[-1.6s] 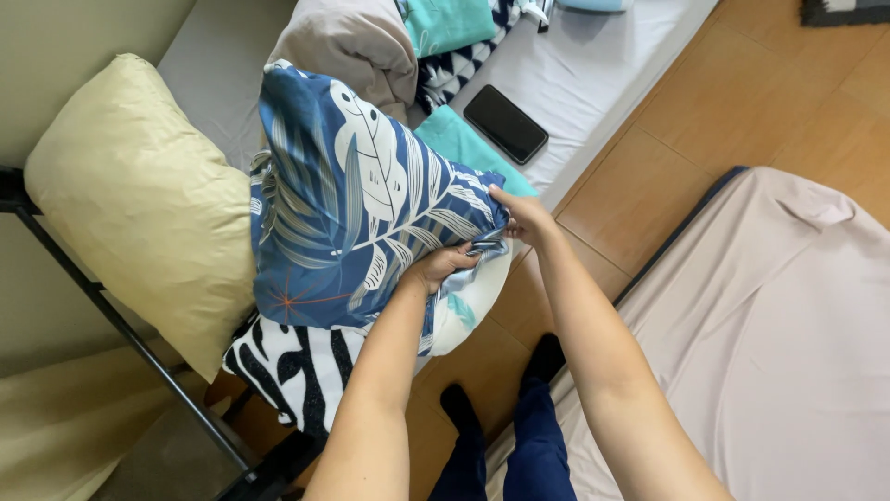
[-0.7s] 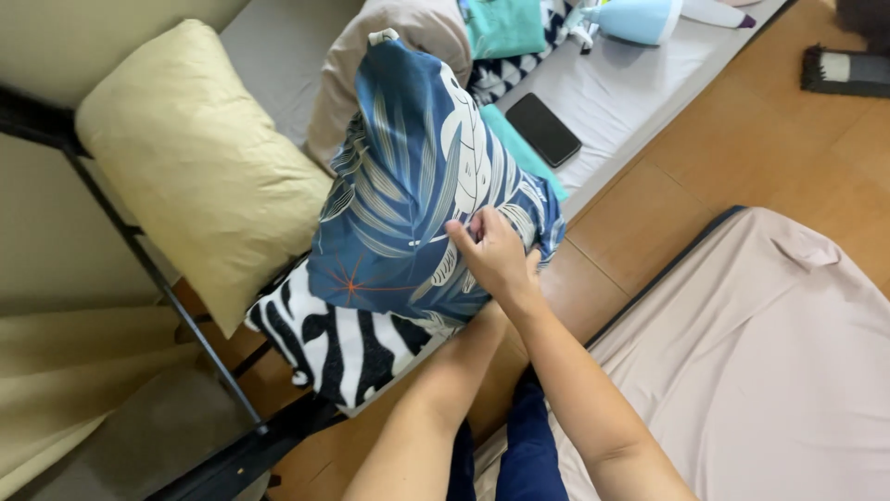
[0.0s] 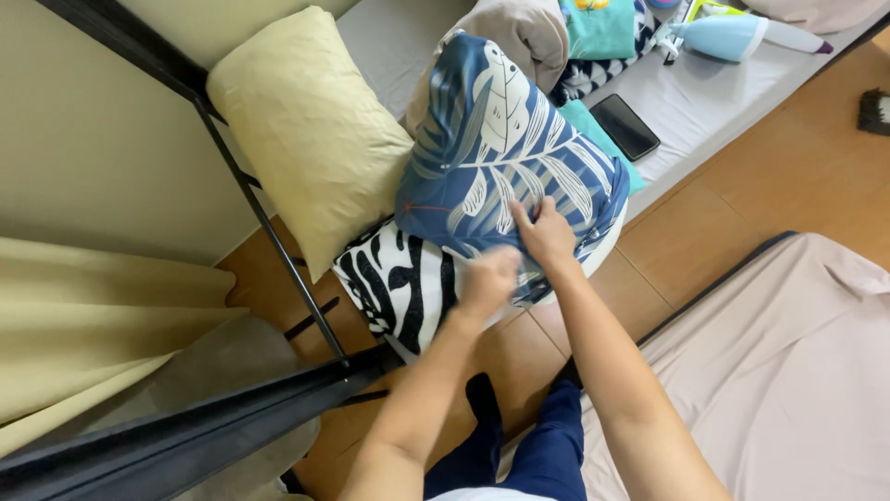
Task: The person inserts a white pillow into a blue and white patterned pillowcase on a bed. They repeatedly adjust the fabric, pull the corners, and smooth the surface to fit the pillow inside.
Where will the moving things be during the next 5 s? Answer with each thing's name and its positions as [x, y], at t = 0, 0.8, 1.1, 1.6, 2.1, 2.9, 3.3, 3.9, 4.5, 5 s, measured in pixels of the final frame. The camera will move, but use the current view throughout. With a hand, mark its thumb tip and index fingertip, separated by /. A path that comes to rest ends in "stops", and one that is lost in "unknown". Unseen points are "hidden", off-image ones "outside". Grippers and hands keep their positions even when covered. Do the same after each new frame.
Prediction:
blue leaf-patterned pillowcase: [508, 164] [533, 162] [531, 168] [521, 167] [489, 172] [475, 165] [478, 166] [474, 167] [466, 156] [494, 150]
white pillow with teal print: [605, 248] hidden hidden hidden hidden [591, 190] [596, 189] [594, 190] [574, 204] [581, 219]
left hand: [512, 261]/[510, 260] [535, 227]/[532, 202] [457, 171]/[451, 171] [407, 163]/[417, 165] [418, 213]/[408, 205] [478, 122]/[464, 100] [487, 140]/[487, 138] [539, 145]/[539, 146] [510, 130]/[514, 130] [481, 77]/[480, 85]
right hand: [513, 204]/[537, 215] [542, 182]/[587, 169] [557, 190]/[573, 184] [552, 199]/[568, 196] [505, 178]/[517, 188] [511, 189]/[522, 182] [516, 150]/[514, 166] [506, 168]/[502, 177] [572, 143]/[581, 161] [596, 142]/[580, 141]

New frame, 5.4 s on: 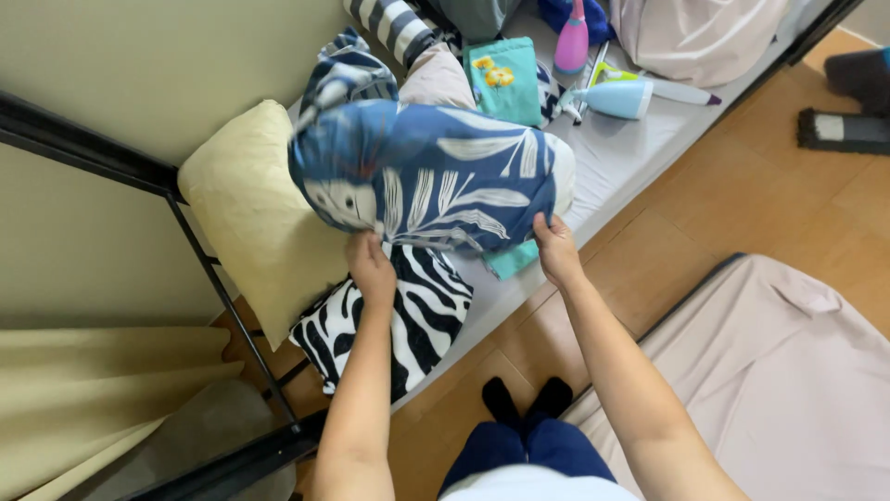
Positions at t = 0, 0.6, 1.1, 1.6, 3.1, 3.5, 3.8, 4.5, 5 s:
blue leaf-patterned pillowcase: [420, 170] [424, 231] [413, 224] [412, 238] [467, 265] [454, 272] [482, 271] [509, 273] [467, 317]
white pillow with teal print: [559, 174] [552, 231] [534, 225] [540, 279] [582, 247] [577, 272] [621, 255] [627, 243] [561, 267]
left hand: [370, 234]/[373, 233] [517, 256]/[496, 242] [497, 245]/[492, 239] [546, 250]/[549, 251] [573, 333]/[569, 339] [529, 205]/[520, 203] [557, 182]/[557, 180] [573, 226]/[561, 216] [542, 297]/[548, 289]
right hand: [538, 214]/[526, 213] [524, 286]/[525, 278] [518, 238]/[519, 226] [475, 304]/[469, 279] [602, 245]/[613, 229] [603, 277]/[613, 235] [616, 235]/[650, 178] [617, 246]/[626, 188] [501, 317]/[487, 298]

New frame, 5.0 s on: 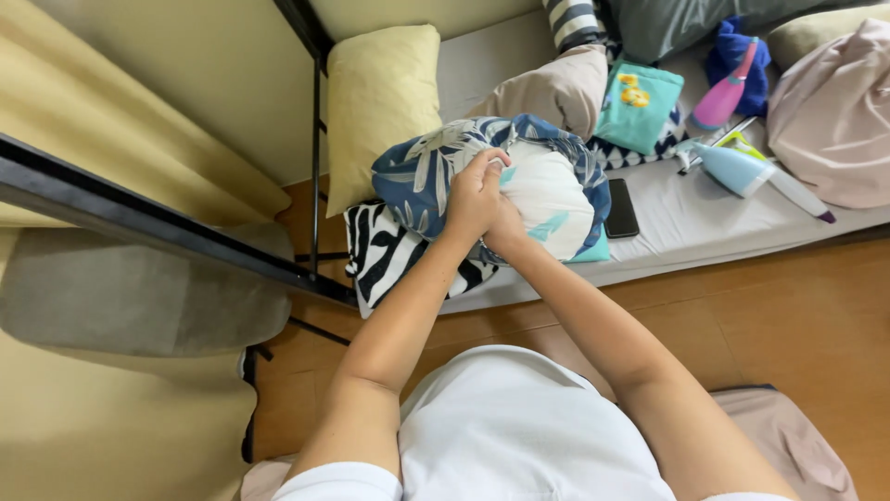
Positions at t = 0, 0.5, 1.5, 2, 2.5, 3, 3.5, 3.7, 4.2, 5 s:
blue leaf-patterned pillowcase: [442, 174] [407, 160] [407, 148] [394, 148] [399, 143] [427, 137] [498, 154] [509, 163] [526, 163] [532, 176]
white pillow with teal print: [540, 199] [513, 204] [508, 167] [481, 176] [477, 179] [493, 154] [551, 217] [541, 243] [554, 251] [582, 256]
left hand: [498, 164]/[506, 162] [456, 163]/[465, 162] [495, 129]/[485, 96] [483, 158]/[476, 143] [480, 188]/[478, 172] [501, 234]/[510, 197] [522, 229]/[533, 220] [524, 233]/[530, 231] [557, 233]/[571, 230] [606, 201]/[605, 244]
right hand: [471, 211]/[470, 191] [447, 205]/[443, 191] [488, 200]/[484, 176] [512, 191]/[510, 186] [498, 144]/[507, 141] [523, 141]/[530, 148] [546, 231]/[543, 239] [534, 251]/[531, 255] [586, 237]/[579, 242] [611, 253]/[607, 247]

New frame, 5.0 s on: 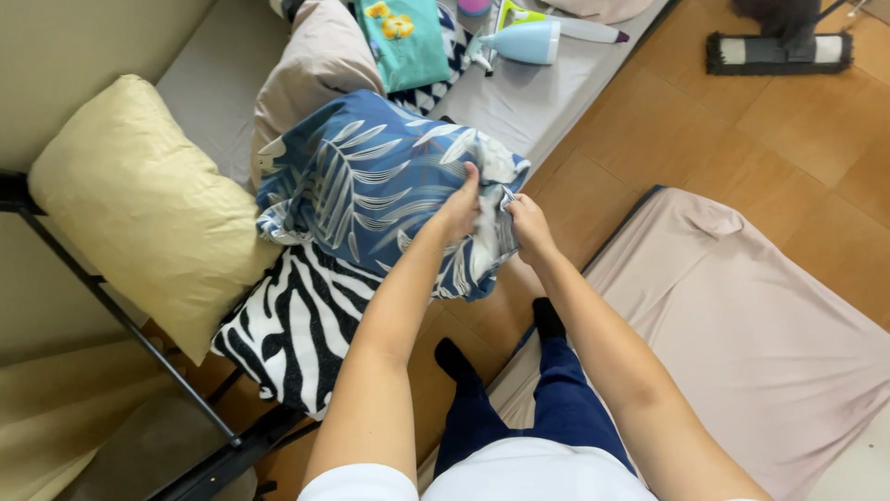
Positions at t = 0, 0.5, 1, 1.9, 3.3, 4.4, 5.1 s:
blue leaf-patterned pillowcase: [389, 188] [384, 192] [386, 206] [391, 216] [383, 198] [406, 206] [418, 210]
white pillow with teal print: [487, 223] [456, 245] [450, 239] [436, 224] [451, 252] hidden hidden
left hand: [470, 165]/[496, 193] [438, 173]/[452, 184] [487, 220]/[480, 217] [429, 200]/[432, 191] [434, 244]/[428, 241] [466, 278]/[468, 272] [420, 281]/[427, 283]
right hand: [509, 205]/[501, 201] [503, 244]/[497, 240] [486, 235]/[489, 231] [451, 237]/[453, 222] [458, 272]/[475, 279] [462, 262]/[456, 257] [454, 243]/[454, 244]

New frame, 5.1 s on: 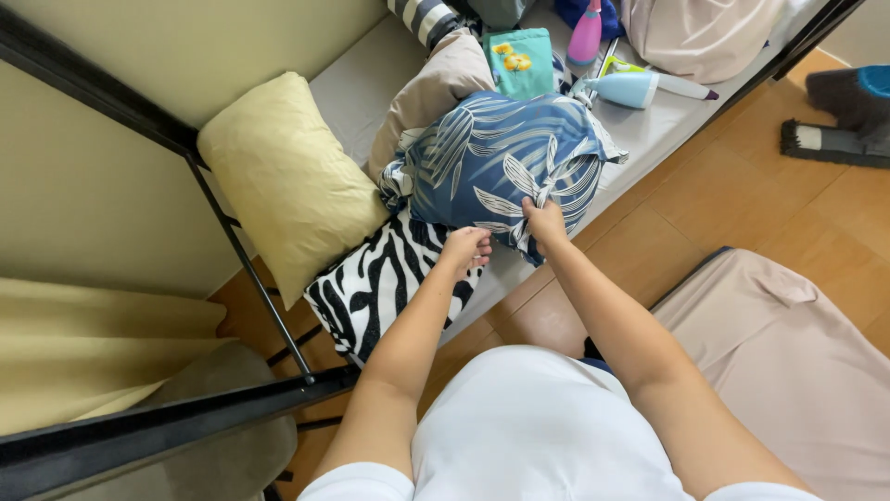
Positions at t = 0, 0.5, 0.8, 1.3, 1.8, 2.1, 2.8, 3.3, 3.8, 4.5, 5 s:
blue leaf-patterned pillowcase: [498, 164] [506, 187] [521, 171] [487, 184] [500, 202] [509, 188] [546, 189] [536, 195] [511, 194] [479, 161] [474, 150]
left hand: [486, 228]/[490, 233] [462, 217]/[487, 246] [465, 215]/[474, 236] [534, 244]/[506, 197] [551, 195]/[554, 176] [518, 164]/[519, 146] [567, 102]/[561, 94] [416, 217]/[415, 222] [436, 208]/[433, 221] [410, 267]/[394, 262] [387, 233]/[388, 231]
right hand: [523, 197]/[522, 202] [548, 171]/[541, 169] [559, 165]/[551, 161] [545, 140]/[531, 142] [541, 142]/[532, 149] [579, 178]/[571, 147] [585, 133]/[582, 128] [585, 140]/[581, 130] [538, 152]/[537, 134] [477, 243]/[475, 227] [462, 269]/[468, 269]

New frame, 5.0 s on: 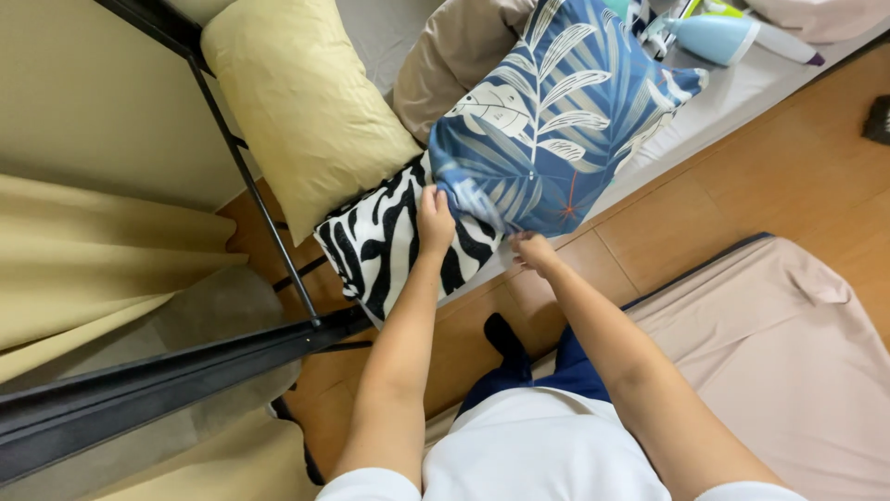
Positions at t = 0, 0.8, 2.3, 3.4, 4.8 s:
blue leaf-patterned pillowcase: [549, 118] [566, 116] [537, 151] [551, 97] [637, 118]
left hand: [442, 194]/[442, 191] [444, 173]/[455, 168] [494, 186]/[492, 184] [613, 46]/[596, 33] [673, 34]/[671, 35]
right hand: [506, 241]/[510, 242] [512, 208]/[494, 216] [546, 205]/[550, 203] [658, 55]/[665, 70] [653, 114]/[689, 89]

